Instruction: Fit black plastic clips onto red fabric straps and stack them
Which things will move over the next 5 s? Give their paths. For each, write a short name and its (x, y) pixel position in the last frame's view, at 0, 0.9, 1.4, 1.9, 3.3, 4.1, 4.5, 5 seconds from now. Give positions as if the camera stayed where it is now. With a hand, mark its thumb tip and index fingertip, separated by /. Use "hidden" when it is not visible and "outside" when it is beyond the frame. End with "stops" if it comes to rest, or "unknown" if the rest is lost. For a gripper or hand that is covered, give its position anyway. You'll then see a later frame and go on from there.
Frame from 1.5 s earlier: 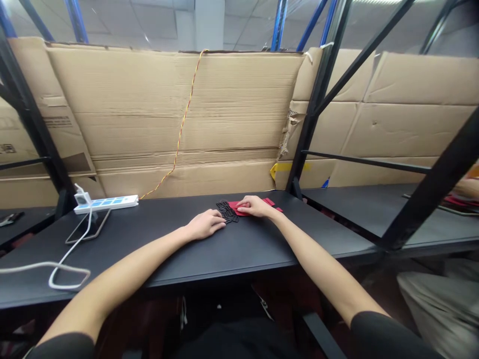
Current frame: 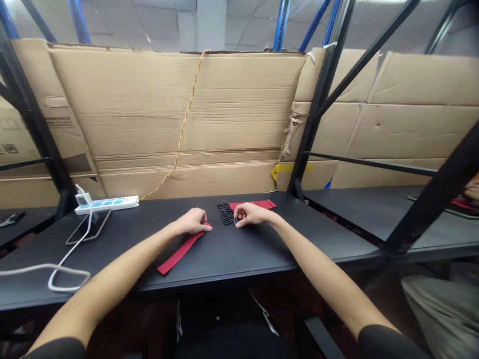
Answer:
red fabric strap: (182, 251) (203, 231) (204, 229) (208, 227) (217, 218) (210, 209) (209, 210) (183, 221)
black plastic clip: (237, 218) (223, 219) (223, 216) (222, 213) hidden (218, 208) (218, 208) (210, 216)
left hand: (211, 231)/(206, 225) (221, 222)/(220, 222) (222, 214)/(222, 213) (221, 213)/(219, 211) (225, 214)/(221, 214) (224, 217)/(220, 206) (222, 215)/(219, 207) (213, 223)/(212, 217)
right hand: (237, 229)/(235, 219) (227, 221)/(222, 214) (227, 218)/(223, 212) (223, 216)/(219, 213) (222, 219)/(216, 213) (226, 211)/(228, 204) (225, 210)/(226, 205) (227, 221)/(228, 221)

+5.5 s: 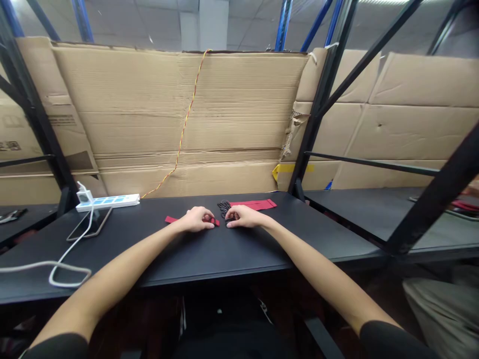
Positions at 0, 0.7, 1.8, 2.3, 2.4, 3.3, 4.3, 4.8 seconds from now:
red fabric strap: (191, 221) (200, 218) (208, 228) (205, 224) (203, 225) (212, 212) (216, 210) (216, 214)
black plastic clip: (213, 220) (195, 229) (212, 234) hidden hidden hidden hidden hidden
black plastic clip: hidden (224, 215) (218, 208) (192, 194) (193, 194) (200, 196) (206, 198) (207, 204)
left hand: (214, 226)/(215, 222) (196, 223)/(203, 229) (217, 213)/(217, 212) (197, 195)/(194, 192) (199, 197)/(195, 194) (201, 193)/(199, 196) (206, 198)/(203, 199) (209, 205)/(210, 200)
right hand: (228, 227)/(227, 222) (226, 222)/(226, 220) (219, 207)/(219, 208) (210, 224)/(214, 227) (206, 230)/(206, 224) (207, 207)/(212, 216) (212, 206)/(214, 211) (208, 207)/(211, 214)

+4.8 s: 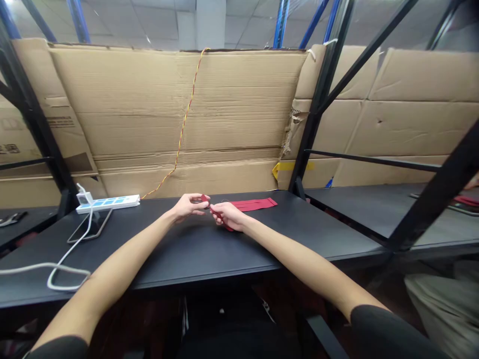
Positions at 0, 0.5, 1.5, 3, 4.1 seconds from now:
red fabric strap: (217, 213) (208, 218) (210, 210) (210, 206) (199, 206)
black plastic clip: hidden (217, 217) (217, 208) (215, 203) hidden
black plastic clip: (207, 203) (208, 219) (201, 217) (205, 219) hidden
left hand: (209, 205)/(210, 200) (202, 195)/(200, 194) (213, 209)/(212, 210) (218, 210)/(215, 203) (206, 209)/(203, 205)
right hand: (208, 207)/(212, 213) (225, 228)/(224, 219) (215, 215)/(212, 208) (216, 208)/(214, 205) (232, 216)/(230, 218)

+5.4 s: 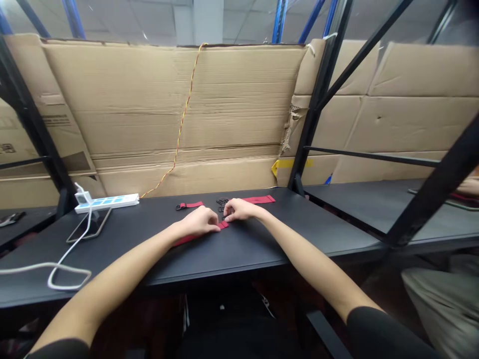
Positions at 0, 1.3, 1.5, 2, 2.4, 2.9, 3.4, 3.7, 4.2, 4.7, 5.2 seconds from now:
red fabric strap: (198, 234) (196, 218) (196, 217) (204, 213) (212, 207) (210, 209) (209, 203) (208, 202) (202, 202) (193, 215) (206, 220)
black plastic clip: (224, 216) (219, 203) (219, 205) (218, 206) (216, 204) (217, 206) (213, 202) (212, 201) (211, 196) (212, 198) (225, 221)
left hand: (221, 231)/(218, 228) (216, 202)/(212, 209) (217, 202)/(212, 210) (219, 205)/(216, 204) (214, 202)/(214, 203) (216, 205)/(215, 206) (221, 209)/(219, 199) (220, 206)/(216, 198) (217, 201)/(215, 191) (219, 204)/(217, 196) (216, 221)/(215, 223)
right hand: (228, 222)/(226, 219) (221, 206)/(221, 202) (221, 206)/(221, 205) (219, 208)/(218, 206) (217, 204)/(216, 203) (220, 207)/(217, 204) (220, 205)/(227, 201) (219, 204)/(230, 201) (221, 199)/(232, 197) (221, 201)/(232, 199) (227, 207)/(227, 208)

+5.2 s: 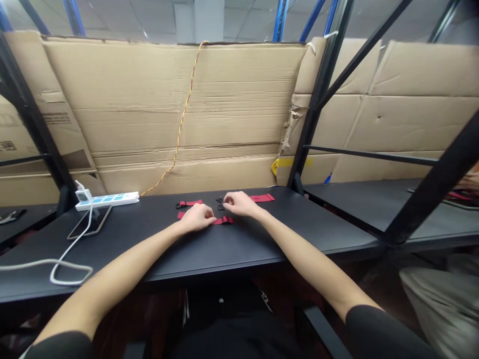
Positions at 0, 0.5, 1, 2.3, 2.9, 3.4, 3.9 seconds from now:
red fabric strap: (205, 218) (209, 222) (205, 220) (219, 212) (206, 215) (207, 209) (211, 213)
black plastic clip: (225, 219) hidden hidden hidden (215, 215) (213, 207) (222, 209)
black plastic clip: (225, 201) (211, 211) (205, 206) (205, 202) (200, 216) (200, 216) (203, 220)
left hand: (216, 220)/(214, 221) (212, 218)/(214, 216) (210, 208)/(203, 209) (216, 205)/(207, 203) (198, 193)/(194, 193) (210, 199)/(209, 196) (203, 197)/(202, 194)
right hand: (226, 205)/(227, 206) (216, 224)/(213, 218) (210, 225)/(210, 222) (212, 207)/(214, 210) (219, 222)/(219, 217) (213, 213)/(212, 208) (225, 211)/(229, 212)

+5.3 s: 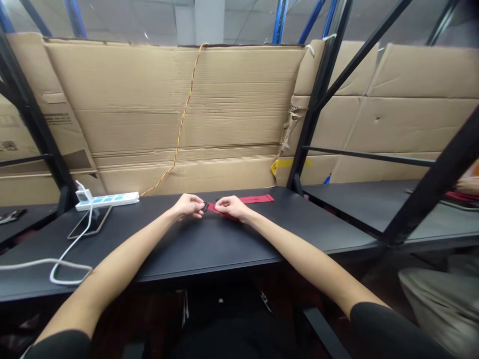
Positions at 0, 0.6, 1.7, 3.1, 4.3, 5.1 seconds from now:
red fabric strap: (225, 214) (224, 216) (205, 219) (207, 209) (214, 203) (193, 207)
right hand: (215, 210)/(216, 210) (215, 211)/(215, 210) (216, 216)/(214, 212) (218, 202)/(213, 201) (224, 200)/(223, 200) (227, 212)/(228, 214)

